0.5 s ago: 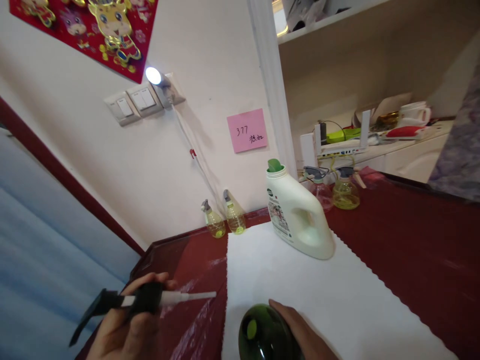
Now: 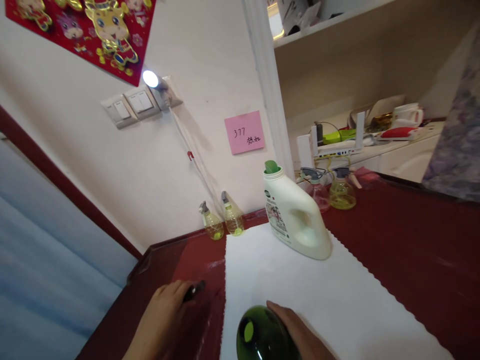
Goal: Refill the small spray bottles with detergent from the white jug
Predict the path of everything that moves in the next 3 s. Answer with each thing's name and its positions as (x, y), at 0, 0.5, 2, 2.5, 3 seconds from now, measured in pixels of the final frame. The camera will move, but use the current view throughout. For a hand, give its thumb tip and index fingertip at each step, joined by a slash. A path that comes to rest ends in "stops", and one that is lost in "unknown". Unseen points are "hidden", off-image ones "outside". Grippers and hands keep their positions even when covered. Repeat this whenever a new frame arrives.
black pump head with tube: (193, 292) (196, 302) (201, 311) stops
white detergent jug: (295, 214) (295, 214) (295, 214) (294, 217) (334, 232)
left hand: (189, 300)/(197, 288) (188, 308)/(197, 287) (264, 275)/(249, 245) (264, 278)/(249, 247) (266, 279)/(251, 247)

